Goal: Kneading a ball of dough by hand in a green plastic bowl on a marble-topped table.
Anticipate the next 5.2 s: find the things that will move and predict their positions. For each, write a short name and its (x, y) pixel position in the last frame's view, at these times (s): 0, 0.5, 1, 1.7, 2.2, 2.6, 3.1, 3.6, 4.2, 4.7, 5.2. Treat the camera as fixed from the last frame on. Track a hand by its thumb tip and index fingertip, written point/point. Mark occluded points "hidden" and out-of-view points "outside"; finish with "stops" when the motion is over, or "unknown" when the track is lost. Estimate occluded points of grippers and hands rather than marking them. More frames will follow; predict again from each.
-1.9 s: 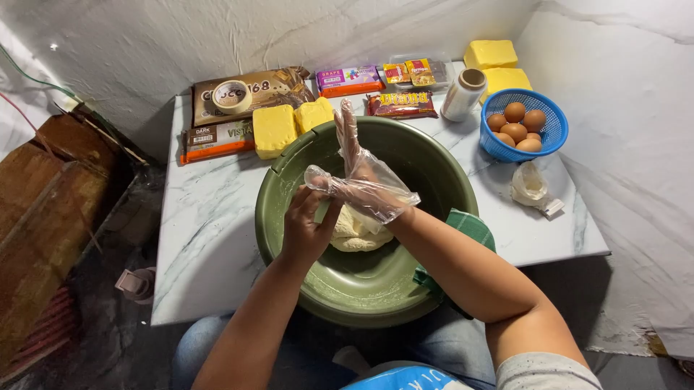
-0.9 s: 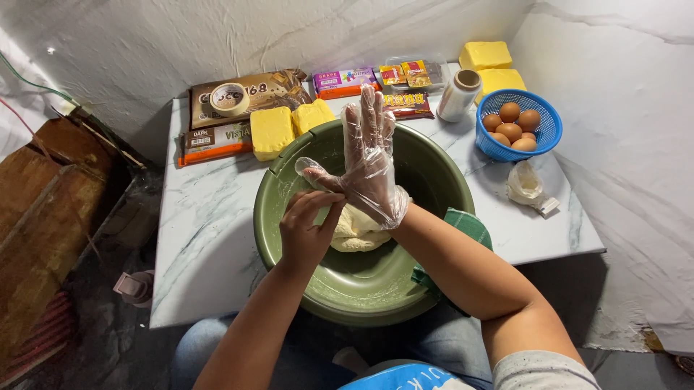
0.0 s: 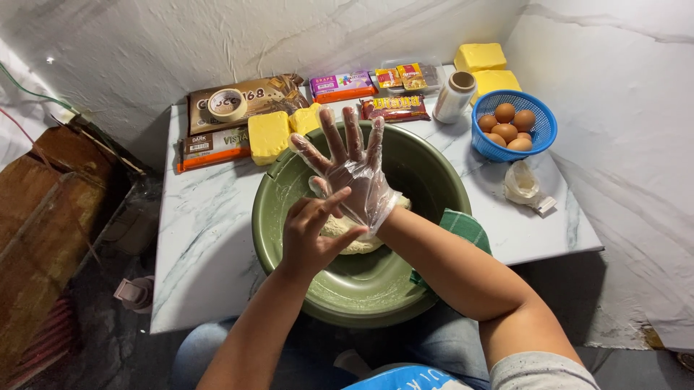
ball of pale dough: (361, 231) (361, 231) (361, 231) (361, 231) (361, 231) (368, 216) (368, 215) (359, 221) (376, 226) (362, 227) (339, 219)
left hand: (362, 229)/(347, 190) (369, 241)/(382, 241) (359, 219)/(325, 195) (376, 255)/(368, 254) (289, 200)/(268, 174) (273, 210)/(262, 173) stops
right hand: (313, 173)/(291, 138) (322, 196)/(286, 152) (316, 151)/(366, 94) (347, 144)/(372, 93) (336, 209)/(323, 183) (338, 241)/(329, 239) (354, 206)/(362, 211) (339, 214)/(345, 201) (386, 238)/(369, 222) (379, 234)/(361, 218) (339, 228)/(312, 208)

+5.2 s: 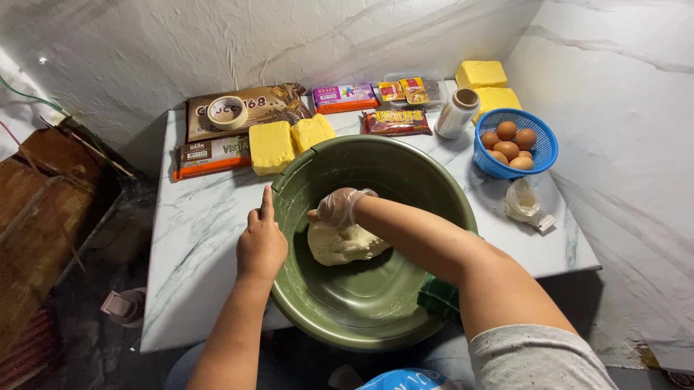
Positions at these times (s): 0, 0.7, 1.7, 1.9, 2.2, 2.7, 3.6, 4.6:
ball of pale dough: (345, 238) (352, 241) (394, 245) (387, 244) (375, 246) (365, 242) (372, 276) (379, 249)
right hand: (340, 244)/(313, 223) (306, 223)/(327, 211) (409, 250)/(389, 244) (412, 253)/(385, 242) (359, 239)/(359, 234) (381, 258)/(352, 225) (367, 252)/(360, 261) (360, 253)/(339, 246)

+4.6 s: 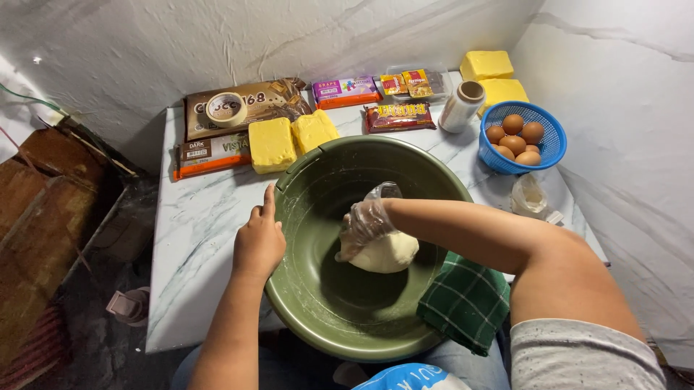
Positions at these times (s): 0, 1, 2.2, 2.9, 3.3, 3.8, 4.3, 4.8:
ball of pale dough: (382, 246) (371, 249) (363, 248) (359, 244) (362, 246) (367, 245) (363, 246) (369, 253)
right hand: (363, 249)/(342, 242) (336, 240)/(336, 213) (361, 286)/(337, 220) (332, 246)/(337, 224) (339, 232)/(348, 229) (326, 210)/(331, 188) (348, 282)/(326, 247) (334, 253)/(348, 252)

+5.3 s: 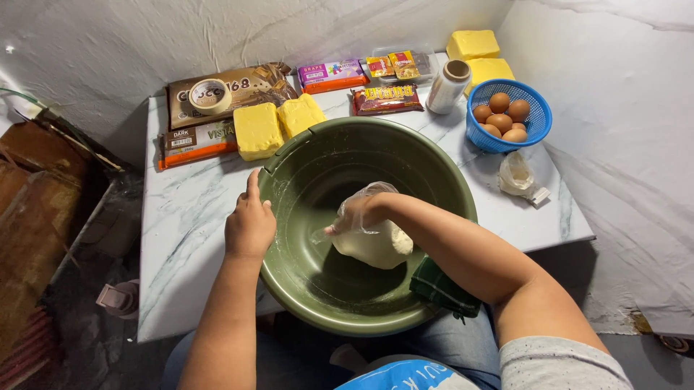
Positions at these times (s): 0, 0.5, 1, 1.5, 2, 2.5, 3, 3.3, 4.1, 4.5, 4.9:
ball of pale dough: (372, 238) (358, 232) (351, 221) (354, 231) (363, 233) (358, 234) (350, 224) (350, 228) (354, 225) (359, 230) (343, 202)
right hand: (327, 236)/(346, 233) (347, 241)/(318, 204) (328, 251)/(325, 216) (323, 253)/(333, 228) (317, 223)/(335, 224) (339, 236)/(323, 199) (343, 269)/(327, 207) (329, 255)/(334, 209) (327, 259)/(297, 218) (323, 236)/(328, 228) (329, 209)/(317, 179)

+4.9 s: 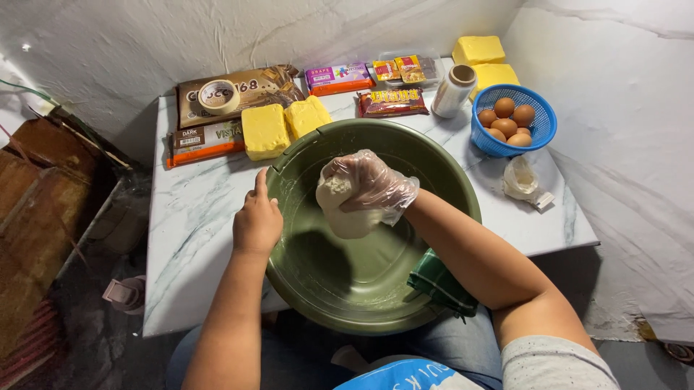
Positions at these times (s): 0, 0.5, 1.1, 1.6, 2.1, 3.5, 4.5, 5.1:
ball of pale dough: (349, 203) (342, 224) (348, 208) (346, 217) (348, 229) (344, 233) (354, 233) (376, 216)
right hand: (336, 209)/(324, 180) (346, 250)/(333, 228) (327, 180)/(344, 175) (316, 193)/(324, 192) (316, 201)/(337, 215) (326, 233)/(343, 229) (332, 254)/(322, 244) (368, 215)/(361, 179)

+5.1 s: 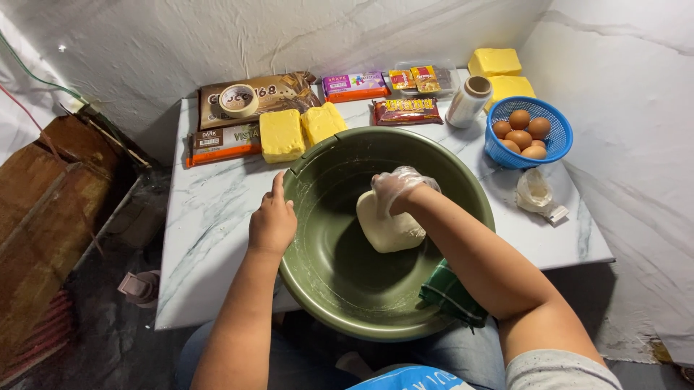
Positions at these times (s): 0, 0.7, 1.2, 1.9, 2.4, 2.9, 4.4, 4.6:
ball of pale dough: (388, 222) (387, 218) (371, 232) (371, 220) (373, 223) (373, 223) (369, 212) (378, 216)
right hand: (380, 221)/(375, 184) (364, 229)/(356, 194) (358, 282)/(350, 259) (346, 205)/(359, 188) (345, 201)/(367, 208) (345, 179)/(359, 188) (352, 206)/(351, 163) (339, 235)/(336, 179)

